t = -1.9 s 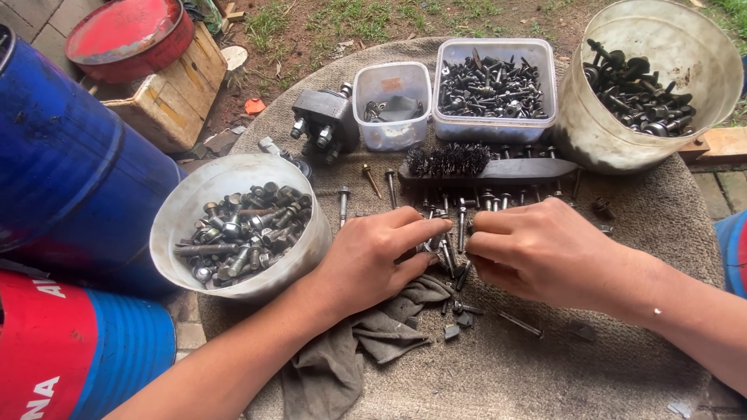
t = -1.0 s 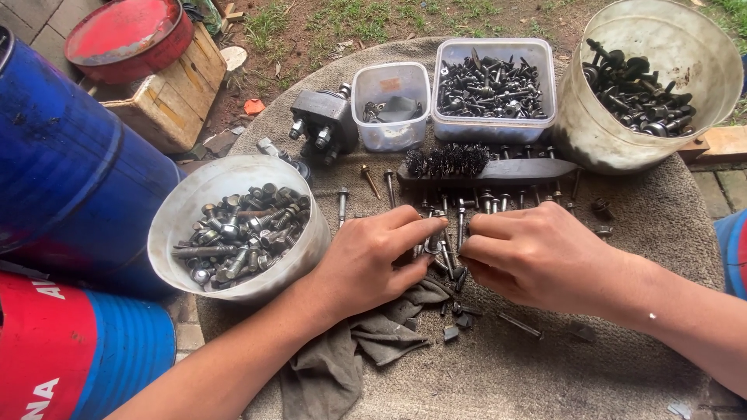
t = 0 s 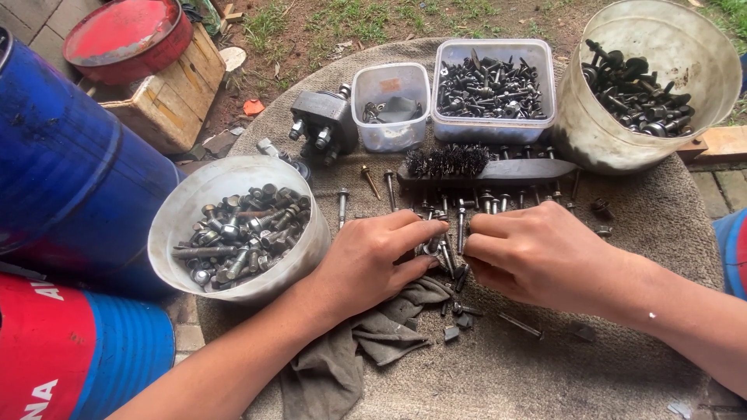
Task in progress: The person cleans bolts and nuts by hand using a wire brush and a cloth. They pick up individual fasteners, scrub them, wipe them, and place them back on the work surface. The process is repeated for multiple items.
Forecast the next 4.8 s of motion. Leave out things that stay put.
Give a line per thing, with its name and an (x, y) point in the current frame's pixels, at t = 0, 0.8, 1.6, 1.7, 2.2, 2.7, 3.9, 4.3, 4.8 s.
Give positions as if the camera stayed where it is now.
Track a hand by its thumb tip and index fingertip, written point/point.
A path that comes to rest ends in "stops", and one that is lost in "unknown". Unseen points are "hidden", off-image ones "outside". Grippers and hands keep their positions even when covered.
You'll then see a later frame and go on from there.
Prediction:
grey-brown cloth rag: (350, 344) (350, 344) (363, 351) (361, 348) (376, 354) (379, 351) (385, 342) (384, 339) (384, 355)
steel flange bolt: hidden hidden hidden hidden hidden hidden (446, 257) (442, 280) (453, 309)
left hand: (432, 259)/(444, 226) (432, 251)/(441, 223) (431, 263)/(435, 226) (427, 257)/(432, 228) (443, 272)/(453, 257) (424, 282)/(458, 260) (425, 266)/(432, 238) (420, 285)/(430, 253) (426, 306)/(434, 275)
right hand: (471, 263)/(481, 256) (472, 255)/(485, 250) (444, 272)/(452, 273) (444, 267)/(450, 265) (443, 265)/(454, 264) (444, 268)/(460, 268) (450, 272)/(465, 266) (448, 277)/(465, 273) (447, 297)/(463, 284)

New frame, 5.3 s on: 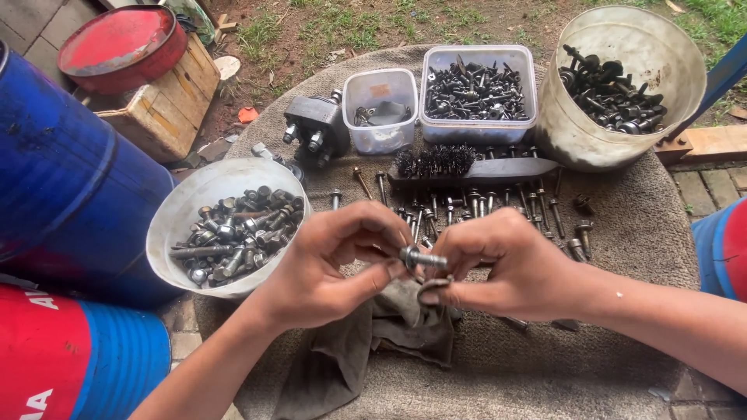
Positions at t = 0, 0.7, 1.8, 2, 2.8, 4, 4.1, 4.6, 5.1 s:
grey-brown cloth rag: (376, 329) (368, 354) (370, 361) (372, 354) (355, 381) (334, 370) stops
steel flange bolt: (423, 259) (424, 234) (407, 298) (408, 294) (397, 311) (411, 254) (405, 243) (385, 227) (397, 246)
long folded grey sandpaper: hidden (418, 269) hidden hidden (412, 288) (412, 310) (412, 310) (401, 306) (400, 298)
left hand: (403, 270)/(408, 245) (406, 243)/(417, 196) (400, 315)/(404, 275) (371, 313)/(397, 286) (384, 316)/(379, 301) (406, 267)/(412, 262) (396, 259)/(408, 255) (382, 235)/(389, 241) (392, 261)/(395, 245)
right hand: (423, 303)/(431, 287) (433, 251)/(428, 231) (416, 310)/(402, 301) (416, 299)/(407, 312) (403, 330)/(404, 299) (426, 356)/(475, 335) (442, 363)/(435, 338) (422, 327)/(421, 318) (452, 319)/(414, 303)

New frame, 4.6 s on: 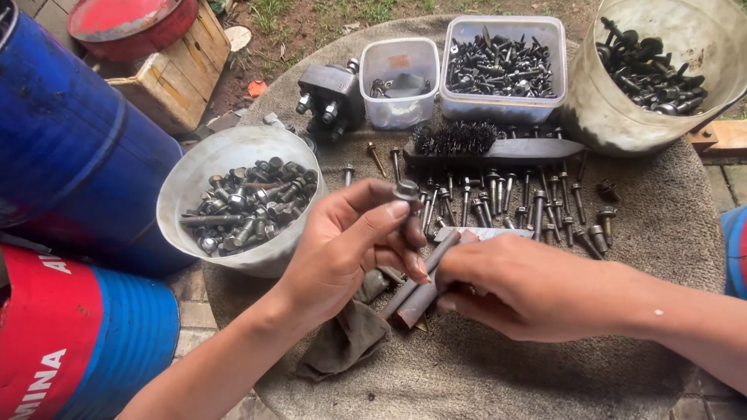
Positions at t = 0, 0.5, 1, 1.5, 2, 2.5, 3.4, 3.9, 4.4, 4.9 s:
steel flange bolt: (407, 202) (420, 222) (416, 220) (420, 227) (436, 249) (427, 262) (429, 274) (436, 275) (423, 265) (428, 241)
long folded grey sandpaper: (421, 283) (417, 277) (409, 223) stops
small dark sandpaper scrap: hidden hidden hidden (440, 279) (461, 258) (454, 259) (451, 269) (461, 247) (451, 261) (459, 231)
left hand: (404, 210)/(410, 216) (413, 237)/(417, 221) (413, 233)/(415, 218) (416, 241)/(423, 226) (435, 264)/(432, 256) (427, 270)/(423, 267) (433, 276)/(406, 286) (433, 282)/(415, 290) (431, 275)/(419, 272) (435, 255)/(429, 258)
right hand: (439, 307)/(437, 298) (466, 302)/(427, 283) (448, 298)/(447, 290) (453, 292)/(426, 275) (461, 280)/(465, 262) (452, 261)/(453, 252) (455, 267)/(459, 273) (467, 248)/(472, 254) (454, 261)/(455, 258) (461, 245)/(446, 228)

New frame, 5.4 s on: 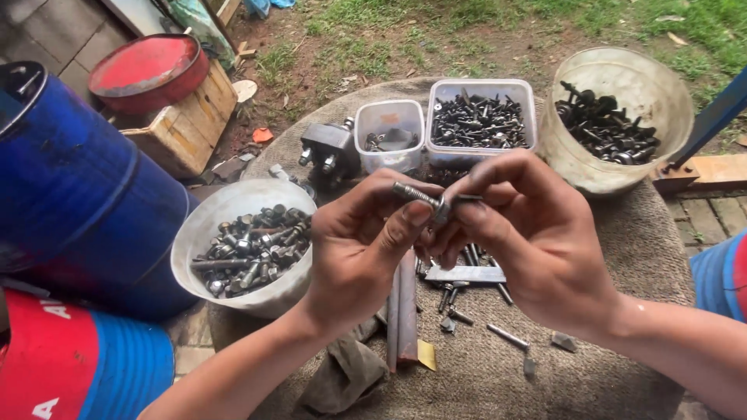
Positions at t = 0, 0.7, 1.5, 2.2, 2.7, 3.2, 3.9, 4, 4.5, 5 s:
steel flange bolt: (423, 199) (433, 221) (440, 225) (443, 229) (442, 226) (448, 231) stops
small dark sandpaper scrap: (466, 201) (463, 235) (454, 252) (458, 259) (475, 223) (467, 256) (474, 241) (463, 260) (469, 253) (470, 249)
left hand: (422, 218)/(439, 204) (435, 236)/(443, 219) (442, 239)/(448, 222) (446, 243)/(454, 228) (445, 242)/(453, 232) (448, 243)/(464, 228) stops
right hand: (468, 219)/(461, 195) (472, 257)/(461, 199) (463, 260)/(474, 252) (466, 269)/(483, 257) (484, 229)/(499, 220) (474, 260)/(498, 249) (480, 243)/(502, 241) (469, 261)/(493, 256) (472, 252)/(505, 255) (475, 252)/(505, 255)

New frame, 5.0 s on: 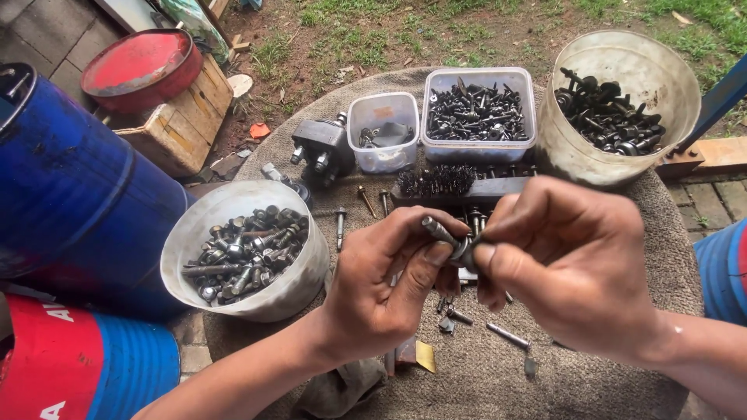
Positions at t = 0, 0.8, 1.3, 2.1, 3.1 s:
small dark sandpaper scrap: (469, 254) (468, 248) (479, 239) (471, 246) (476, 252)
left hand: (446, 250)/(463, 232) (441, 246)/(456, 228) (447, 250)/(466, 234) (452, 252)/(464, 223) (460, 257)/(474, 234)
right hand: (475, 258)/(507, 260) (471, 254)/(501, 246) (487, 235)/(515, 236) (474, 253)/(499, 245) (481, 257)/(500, 255)

